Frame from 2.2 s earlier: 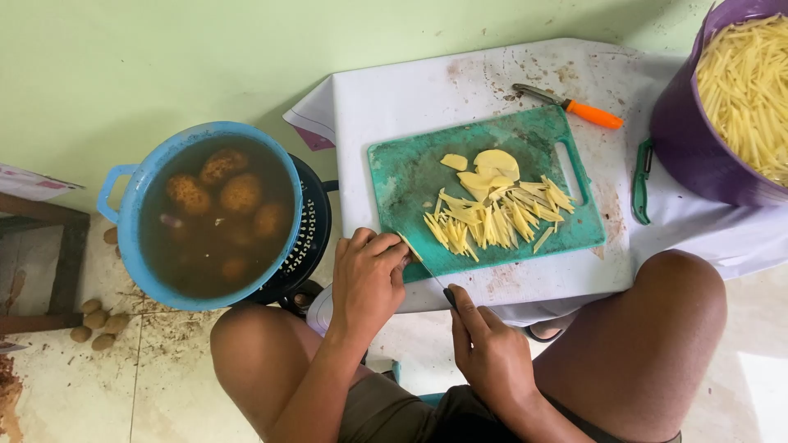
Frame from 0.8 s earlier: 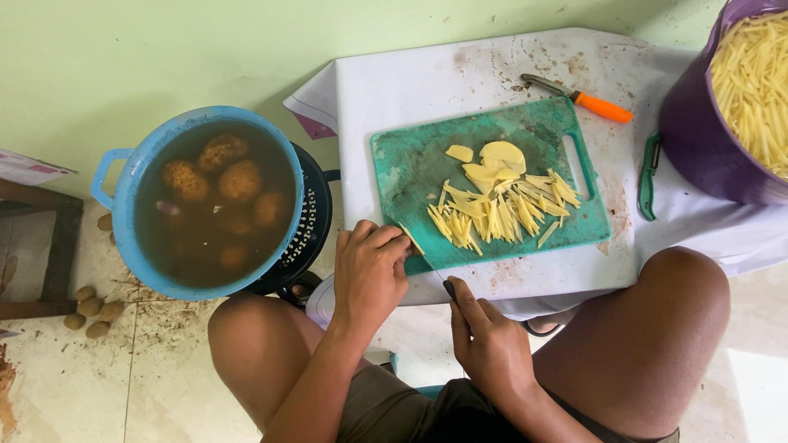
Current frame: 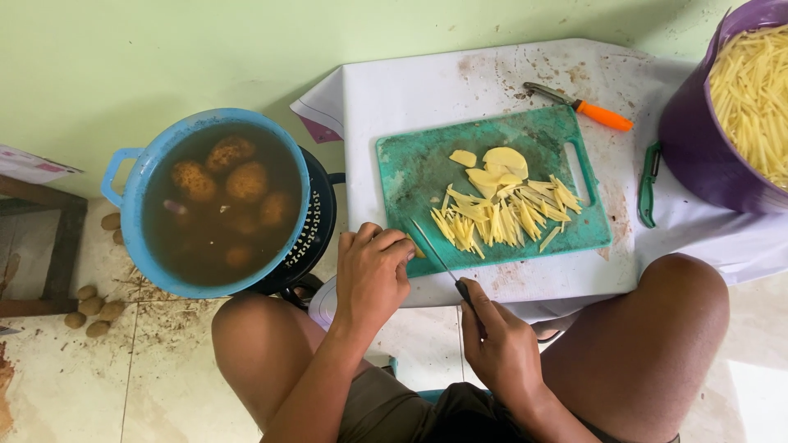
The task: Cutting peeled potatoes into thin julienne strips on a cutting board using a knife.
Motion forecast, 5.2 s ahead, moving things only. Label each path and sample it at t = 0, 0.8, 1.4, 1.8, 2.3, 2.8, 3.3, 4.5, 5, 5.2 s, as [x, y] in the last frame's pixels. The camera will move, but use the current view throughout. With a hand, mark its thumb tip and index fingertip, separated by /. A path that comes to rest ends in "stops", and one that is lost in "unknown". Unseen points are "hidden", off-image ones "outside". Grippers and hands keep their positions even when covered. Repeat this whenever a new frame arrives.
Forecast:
black-handled kitchen knife: [453, 277] [439, 276] [445, 282] [441, 282] [448, 280] [439, 281] [443, 281] [438, 283] [435, 280] [452, 269]
left hand: [396, 257]/[409, 253] [393, 258]/[408, 250] [396, 257]/[406, 253] [395, 257]/[405, 251] [395, 257]/[406, 253] [394, 258]/[406, 254] [395, 260]/[405, 253] [394, 256]/[398, 253] [390, 253]/[390, 249] [396, 255]/[398, 241]
right hand: [471, 308]/[470, 280] [456, 307]/[455, 278] [462, 316]/[463, 284] [458, 314]/[457, 282] [465, 315]/[464, 284] [455, 312]/[455, 282] [460, 317]/[459, 285] [456, 317]/[456, 288] [453, 314]/[450, 283] [470, 300]/[468, 270]

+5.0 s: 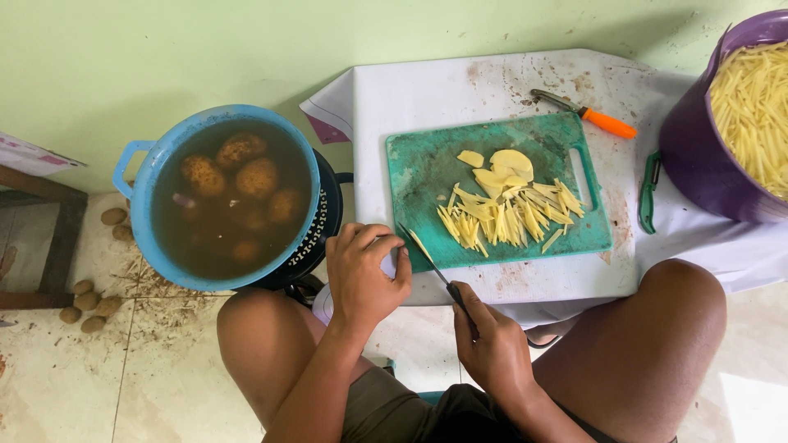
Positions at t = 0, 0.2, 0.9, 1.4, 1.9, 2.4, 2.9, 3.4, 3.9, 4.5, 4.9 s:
black-handled kitchen knife: [445, 279] [462, 269] [516, 250] [548, 253] [594, 238] [583, 242] [476, 275] [481, 266] [467, 274] [460, 266] [465, 272]
narrow potato slice: [420, 245] [435, 238] hidden hidden hidden hidden hidden hidden hidden hidden hidden
small potato slice: hidden hidden hidden hidden hidden [517, 156] [409, 224] [436, 239] stops
left hand: [401, 251]/[402, 247] [409, 253]/[411, 239] [520, 263]/[496, 213] [521, 180]/[516, 159] [511, 164]/[525, 162] [519, 161]/[526, 158] [405, 234]/[397, 227] [429, 248]/[422, 245] [424, 249]/[431, 241] stops
right hand: [461, 314]/[459, 283] [479, 301]/[478, 270] [530, 279]/[528, 251] [549, 285]/[554, 257] [592, 278]/[600, 253] [586, 277]/[586, 255] [502, 310]/[498, 280] [499, 303]/[503, 273] [490, 310]/[479, 276] [481, 304]/[470, 271] [486, 309]/[476, 277]

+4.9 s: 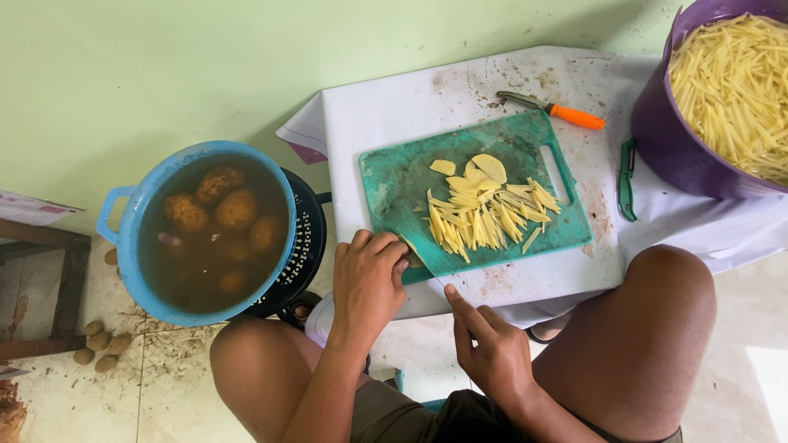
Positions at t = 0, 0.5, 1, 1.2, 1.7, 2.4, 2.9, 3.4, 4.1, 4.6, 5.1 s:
right hand: [465, 317]/[451, 287] [468, 313]/[459, 282] [461, 318]/[447, 286] [458, 315]/[443, 284] [459, 314]/[445, 283] [459, 313]/[448, 283] [455, 318]/[442, 287] [458, 321]/[445, 289] [454, 316]/[443, 286] [451, 316]/[439, 282] [448, 309]/[436, 277]

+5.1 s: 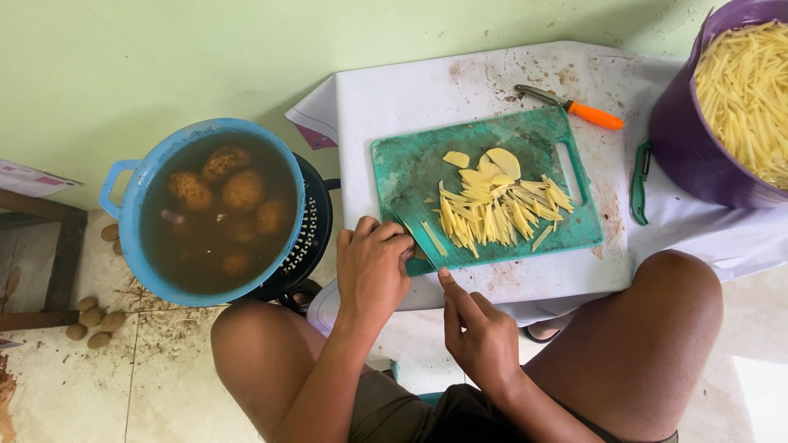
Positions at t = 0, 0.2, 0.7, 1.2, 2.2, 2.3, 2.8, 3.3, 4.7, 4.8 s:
black-handled kitchen knife: [437, 268] [440, 271] [444, 266] [438, 275] [438, 273] [433, 266] [464, 280] [441, 277] stops
right hand: [455, 302]/[445, 270] [458, 304]/[450, 275] [460, 299]/[453, 269] [456, 308]/[447, 277] [457, 310]/[447, 276] [451, 299]/[441, 266] [483, 313]/[477, 287] [457, 311]/[450, 279] stops

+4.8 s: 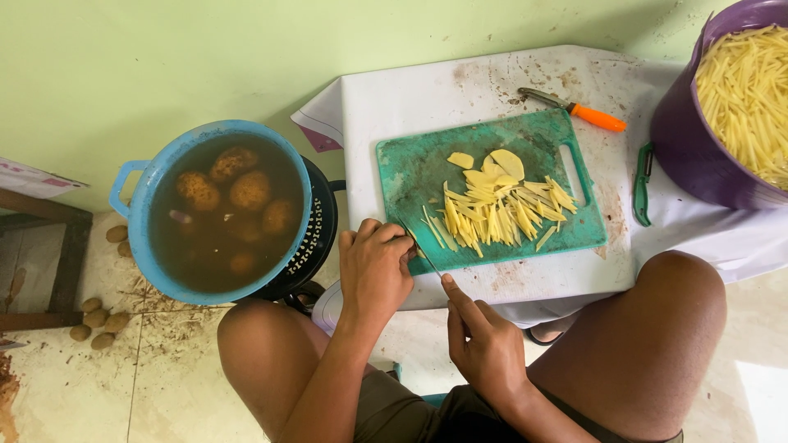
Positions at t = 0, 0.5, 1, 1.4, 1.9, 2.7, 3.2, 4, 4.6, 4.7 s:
black-handled kitchen knife: [440, 273] [442, 283] [462, 306] [448, 275] [435, 271] [456, 280] [435, 276] [454, 283] [433, 280] [431, 278]
right hand: [458, 309]/[450, 276] [463, 323]/[453, 288] [487, 349]/[477, 314] [465, 310]/[457, 278] [452, 309]/[444, 274] [471, 316]/[466, 285] [453, 312]/[447, 279] [469, 318]/[464, 288] [453, 315]/[443, 283] [452, 314]/[443, 282]

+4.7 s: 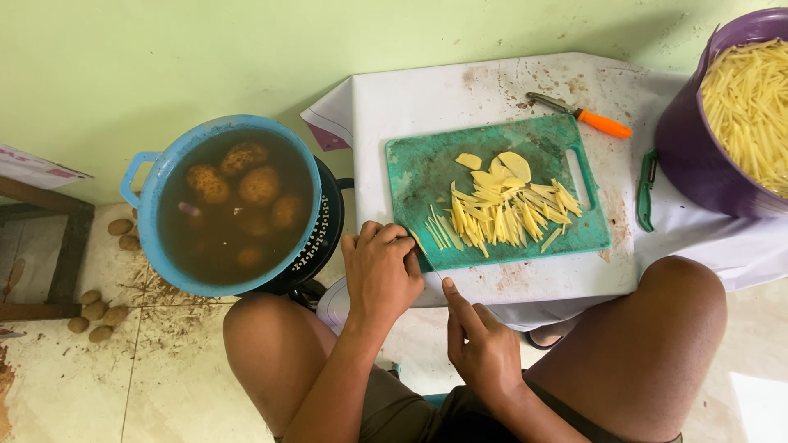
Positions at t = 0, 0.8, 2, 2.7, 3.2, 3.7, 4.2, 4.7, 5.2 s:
black-handled kitchen knife: [440, 277] [478, 274] [451, 283] [518, 260] [590, 252] [577, 249] [481, 281] [472, 284] [467, 283]
round potato slice: [515, 165] [515, 165] [515, 165] [515, 165] [541, 171] [536, 163] [424, 240] [430, 244] [432, 245]
left hand: [406, 253]/[413, 246] [406, 240]/[411, 230] [416, 229]/[418, 210] [452, 196]/[458, 180] [533, 175]/[521, 170] [524, 165]/[530, 171] [421, 249]/[412, 251] [421, 261]/[420, 259] [412, 254]/[421, 248]
right hand: [459, 313]/[451, 281] [500, 308]/[488, 285] [469, 318]/[467, 286] [533, 290]/[520, 271] [598, 287]/[587, 268] [586, 287]/[578, 267] [497, 314]/[495, 290] [488, 318]/[485, 285] [484, 317]/[477, 283]

